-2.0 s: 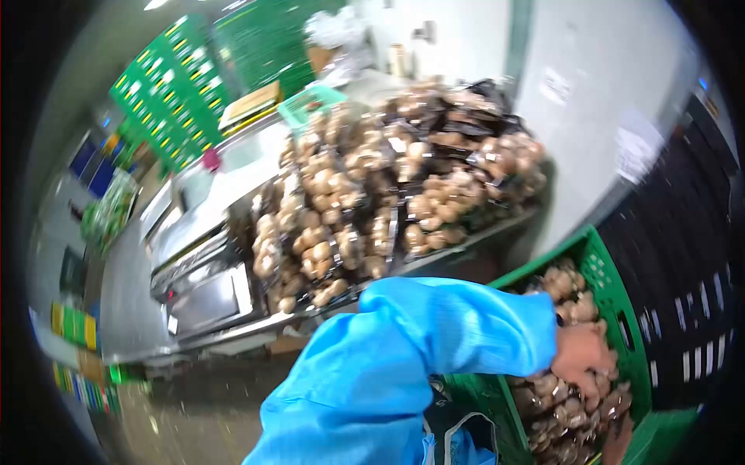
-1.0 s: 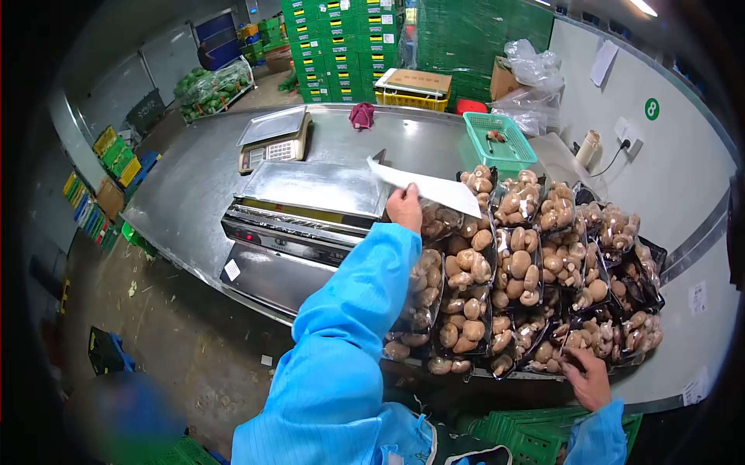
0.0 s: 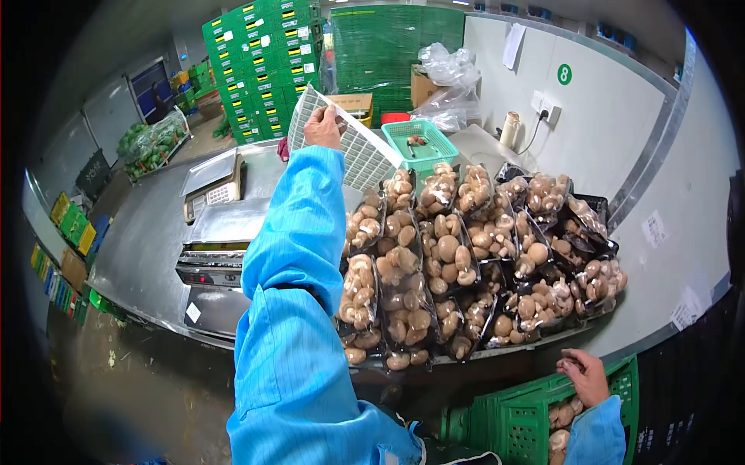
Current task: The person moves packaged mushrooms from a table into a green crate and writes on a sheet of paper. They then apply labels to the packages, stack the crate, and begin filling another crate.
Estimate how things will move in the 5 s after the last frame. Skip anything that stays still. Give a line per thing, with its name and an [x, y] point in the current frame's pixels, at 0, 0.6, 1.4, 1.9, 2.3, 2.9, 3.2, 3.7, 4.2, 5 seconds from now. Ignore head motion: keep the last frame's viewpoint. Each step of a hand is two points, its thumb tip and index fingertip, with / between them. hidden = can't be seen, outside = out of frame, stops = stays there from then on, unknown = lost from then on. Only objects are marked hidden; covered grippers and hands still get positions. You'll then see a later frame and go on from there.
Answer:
white sheet of sticker labels: [347, 145] [534, 253] [558, 448] outside outside outside outside [531, 458] [530, 441] [606, 439]
left hand: [331, 105]/[336, 106] [495, 336]/[510, 331] outside/[504, 464] outside outside outside [565, 464]/[566, 455] [571, 433]/[569, 428] [570, 423]/[567, 422] [546, 419]/[549, 418]
right hand: [567, 365]/[564, 353] [628, 279]/[585, 282] outside outside outside outside outside/[578, 463] [573, 446]/[577, 439] [572, 443]/[574, 442] [611, 385]/[610, 385]

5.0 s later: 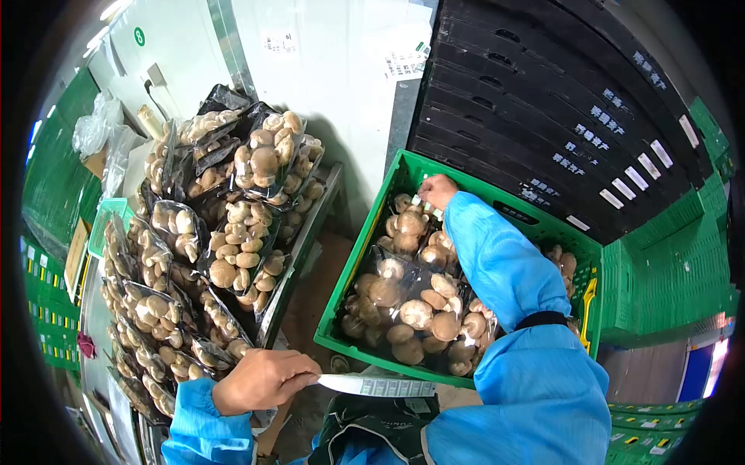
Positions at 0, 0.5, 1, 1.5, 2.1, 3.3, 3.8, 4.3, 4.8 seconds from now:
white sheet of sticker labels: [375, 388] [396, 397] [418, 397] [444, 398] [442, 375] [459, 376] [462, 374] [465, 378] [461, 380]
left hand: [311, 381]/[316, 373] [326, 386]/[330, 379] [349, 391]/[351, 383] [368, 388]/[371, 382] [393, 346]/[391, 337] [453, 322]/[443, 325] [450, 338]/[440, 338] [449, 349]/[439, 345] [433, 357]/[430, 350]
right hand: [418, 197]/[419, 196] [467, 214]/[461, 208] [464, 213]/[460, 208] [504, 233]/[494, 223] [495, 292]/[483, 278] [507, 333]/[508, 326] [541, 249]/[538, 245] [574, 257]/[571, 251] [549, 278]/[542, 265]

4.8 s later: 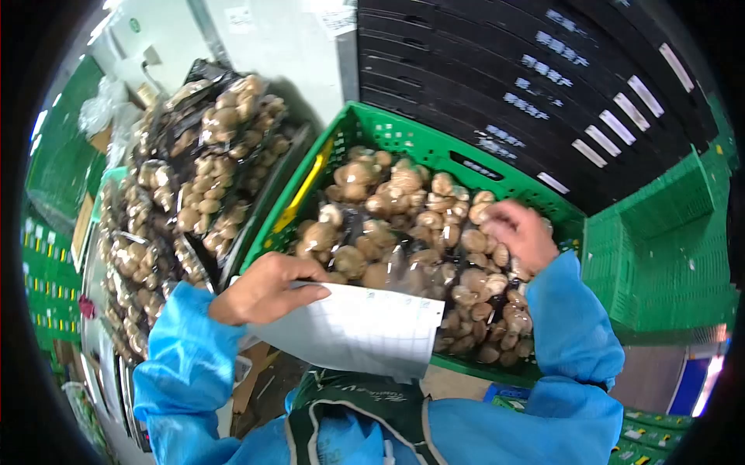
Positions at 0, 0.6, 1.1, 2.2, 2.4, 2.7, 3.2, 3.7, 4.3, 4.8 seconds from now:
white sheet of sticker labels: [355, 329] [293, 329] [286, 349] [284, 336] [286, 338] [290, 345] [317, 357] [327, 361] [332, 356] [333, 357]
left hand: [322, 294]/[324, 287] [257, 304]/[254, 292] [258, 304]/[258, 295] [242, 315]/[241, 305] [248, 312]/[249, 301] [254, 313]/[255, 304] [280, 316]/[281, 306] [294, 314]/[295, 306] [302, 314]/[300, 304] [304, 308]/[298, 298]
right hand: [495, 233]/[489, 218] [303, 277]/[304, 267] [287, 316]/[280, 314] [382, 233]/[383, 216] [347, 266]/[348, 248] [313, 315]/[307, 298] [343, 307]/[348, 299] [358, 328]/[353, 317] [365, 325]/[367, 313] [364, 310]/[360, 298]

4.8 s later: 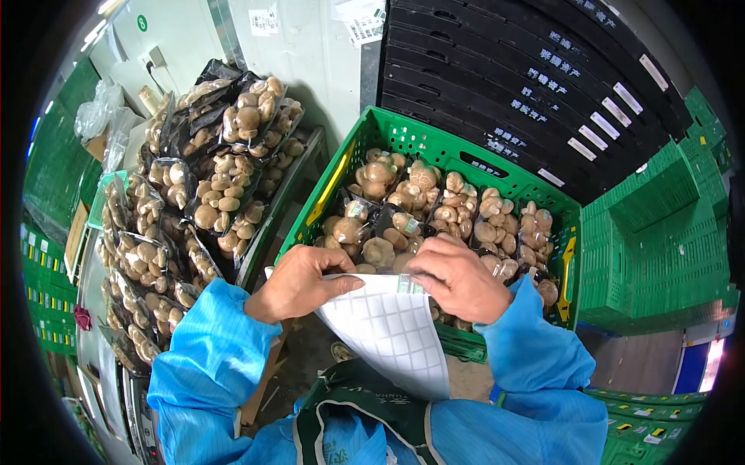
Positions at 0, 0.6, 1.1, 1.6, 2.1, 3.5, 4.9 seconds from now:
white sheet of sticker labels: [390, 331] [394, 324] [410, 315] [403, 307] [261, 274] [267, 260] outside
left hand: [359, 287]/[349, 278] [346, 292]/[340, 286] [335, 294]/[330, 289] [345, 283]/[339, 274] [158, 231]/[186, 221] [247, 313]/[245, 310] [188, 404]/[154, 373]
right hand: [419, 282]/[415, 271] [478, 252]/[471, 249] [498, 246]/[494, 239] [488, 264]/[486, 241] [428, 161]/[419, 150] [402, 245]/[387, 247] [434, 384]/[434, 358]

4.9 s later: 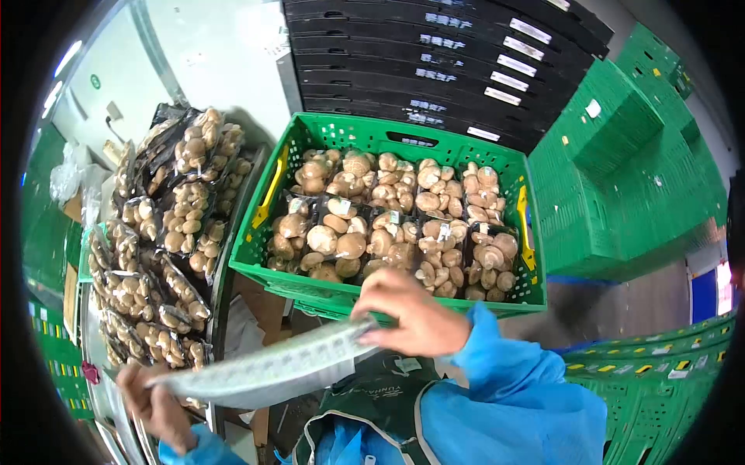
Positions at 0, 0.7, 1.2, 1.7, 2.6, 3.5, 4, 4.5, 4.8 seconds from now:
white sheet of sticker labels: [270, 366] [190, 382] [305, 358] [170, 349] [54, 310] [83, 299] stops
wrapped tray of mushrooms: hidden hidden hidden hidden hidden [151, 188] [340, 160] [311, 155] [311, 155]
wrapped tray of mushrooms: [111, 348] [111, 348] [111, 348] [111, 348] [111, 348] [108, 324] [106, 312] [93, 300] [93, 302]
left hand: [158, 385]/[129, 357] [222, 330]/[225, 334] [189, 335]/[190, 341] [97, 398]/[85, 382] [80, 352]/[81, 357] [98, 304]/[105, 307] [91, 291]/[101, 298] [83, 296]/[83, 296] [78, 304]/[78, 300]
right hand: [365, 341]/[358, 314] [255, 339]/[234, 326] [475, 247]/[472, 237] [496, 233]/[488, 216] [112, 238]/[121, 238] [150, 193]/[157, 178] [341, 160]/[350, 164] [134, 208]/[144, 195] [138, 213]/[149, 208]

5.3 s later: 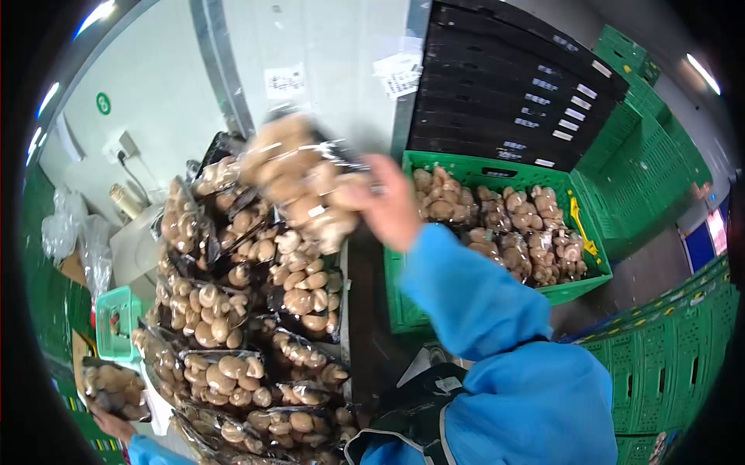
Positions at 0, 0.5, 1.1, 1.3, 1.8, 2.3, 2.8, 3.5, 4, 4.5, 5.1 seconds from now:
wrapped tray of mushrooms: [303, 180] [479, 197] [480, 195] [480, 194] [481, 193] [476, 194] [471, 184] [477, 193] stops
wrapped tray of mushrooms: [116, 389] [381, 186] [483, 178] [517, 184] [502, 209] [496, 208] [507, 196] stops
wrapped tray of mushrooms: [204, 312] [204, 312] [204, 312] [204, 312] [204, 312] [204, 312] [204, 312] [198, 316] [297, 189] [538, 199] [551, 179]
wrapped tray of mushrooms: [161, 360] [161, 360] [161, 360] [161, 360] [161, 360] [161, 360] [161, 360] [160, 356] [154, 357] [240, 148] [575, 189]
left hand: [93, 402]/[84, 395] [312, 133]/[339, 138] [481, 127]/[490, 139] [511, 148]/[510, 152] [497, 241]/[503, 209] [490, 221]/[498, 203] [495, 222]/[498, 195] [145, 358]/[153, 372] [139, 354]/[149, 350] [274, 143]/[286, 140] [576, 185]/[557, 174]
right hand: [345, 196]/[354, 166] [497, 199]/[494, 199] [519, 186]/[506, 185] [554, 173]/[538, 173] [524, 198]/[517, 198] [523, 199]/[518, 197] [516, 192]/[514, 173] [205, 314]/[220, 303] [339, 200]/[338, 169] [548, 200]/[544, 200] [596, 183]/[587, 179]

